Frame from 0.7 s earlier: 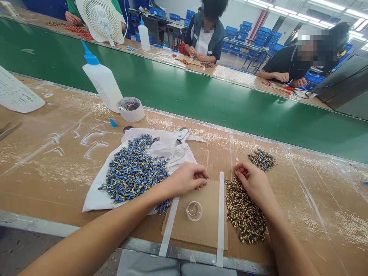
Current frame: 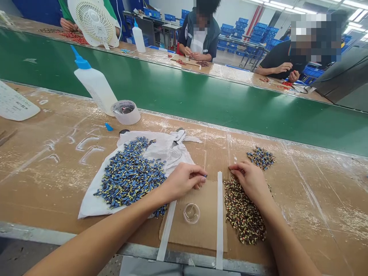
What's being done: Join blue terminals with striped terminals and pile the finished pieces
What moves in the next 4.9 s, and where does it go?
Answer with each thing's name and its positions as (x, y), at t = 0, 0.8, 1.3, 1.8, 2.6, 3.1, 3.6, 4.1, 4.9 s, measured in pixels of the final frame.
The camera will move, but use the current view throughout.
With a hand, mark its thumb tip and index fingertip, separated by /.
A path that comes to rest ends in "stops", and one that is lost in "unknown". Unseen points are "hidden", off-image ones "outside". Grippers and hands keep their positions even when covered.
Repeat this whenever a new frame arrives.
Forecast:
blue terminal: (205, 176) (206, 177) (206, 178) (206, 182) (206, 185) (209, 178) (208, 179) (207, 182) (206, 178)
brown and yellow striped terminal: (229, 168) (210, 175) (210, 177) (210, 179) (209, 183) (213, 177) (211, 177) (211, 180) (209, 177)
left hand: (204, 179)/(208, 178) (205, 178)/(205, 181) (204, 178)/(206, 183) (204, 179)/(204, 186) (203, 184)/(204, 191) (208, 181)/(204, 189) (207, 180)/(201, 189) (200, 188)/(202, 193) (202, 184)/(201, 191)
right hand: (234, 169)/(229, 169) (212, 177)/(210, 176) (211, 179)/(211, 182) (211, 182)/(211, 185) (209, 186)/(212, 188) (215, 178)/(214, 180) (214, 180)/(211, 180) (210, 183)/(213, 189) (211, 178)/(210, 184)

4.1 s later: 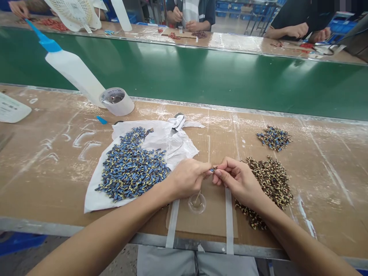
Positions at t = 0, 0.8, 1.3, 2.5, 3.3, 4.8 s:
blue terminal: (212, 169) (210, 166) (250, 138) (259, 137) hidden hidden
brown and yellow striped terminal: (215, 168) (213, 164) (254, 137) (263, 138) hidden hidden
left hand: (205, 176)/(207, 181) (206, 172)/(206, 180) (177, 139)/(174, 143) (155, 161)/(156, 164) (162, 159)/(165, 160) (199, 165)/(202, 164)
right hand: (215, 171)/(218, 177) (215, 166)/(215, 172) (256, 139)/(253, 143) (264, 140)/(264, 133) (258, 142)/(256, 140) (204, 203)/(203, 201)

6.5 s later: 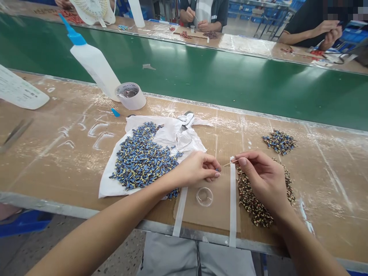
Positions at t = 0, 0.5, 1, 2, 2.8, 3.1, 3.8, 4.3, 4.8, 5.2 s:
brown and yellow striped terminal: hidden hidden hidden hidden hidden (236, 157) (223, 162) (222, 164) (218, 167) (222, 162)
thin wooden glue pick: (228, 164) (226, 165) (223, 167) (202, 192) stops
left hand: (220, 176)/(222, 175) (221, 177)/(221, 177) (220, 178)/(221, 177) (217, 175)/(218, 175) (218, 174)/(217, 173) (217, 169)/(217, 169) (220, 168)/(222, 171) (217, 166)/(217, 170) (212, 169)/(211, 174) (215, 165)/(216, 168)
right hand: (240, 161)/(236, 160) (231, 164)/(229, 164) (229, 168)/(226, 167) (242, 164)/(239, 167) (245, 154)/(242, 155) (239, 157)/(237, 160) (225, 165)/(223, 166) (223, 167)/(224, 169) (219, 170)/(221, 174) (222, 166)/(223, 168)

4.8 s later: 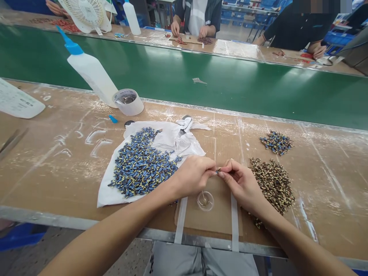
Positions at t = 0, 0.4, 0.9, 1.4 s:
left hand: (212, 173)/(212, 177) (215, 168)/(216, 171) (214, 168)/(210, 175) (211, 171)/(210, 178)
right hand: (220, 173)/(222, 177) (222, 169)/(223, 171) (223, 166)/(220, 165) (220, 170)/(221, 177)

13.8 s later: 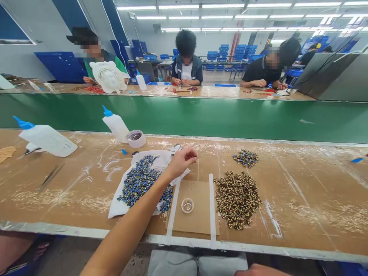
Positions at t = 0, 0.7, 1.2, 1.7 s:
blue terminal: (197, 158) (198, 172) stops
left hand: (197, 159)/(197, 158) (197, 174)/(198, 174) (199, 173)/(201, 172) (199, 174)/(198, 173)
right hand: (248, 259)/(241, 246) (196, 189)/(196, 193) (187, 201)/(187, 203) (190, 200)/(190, 203)

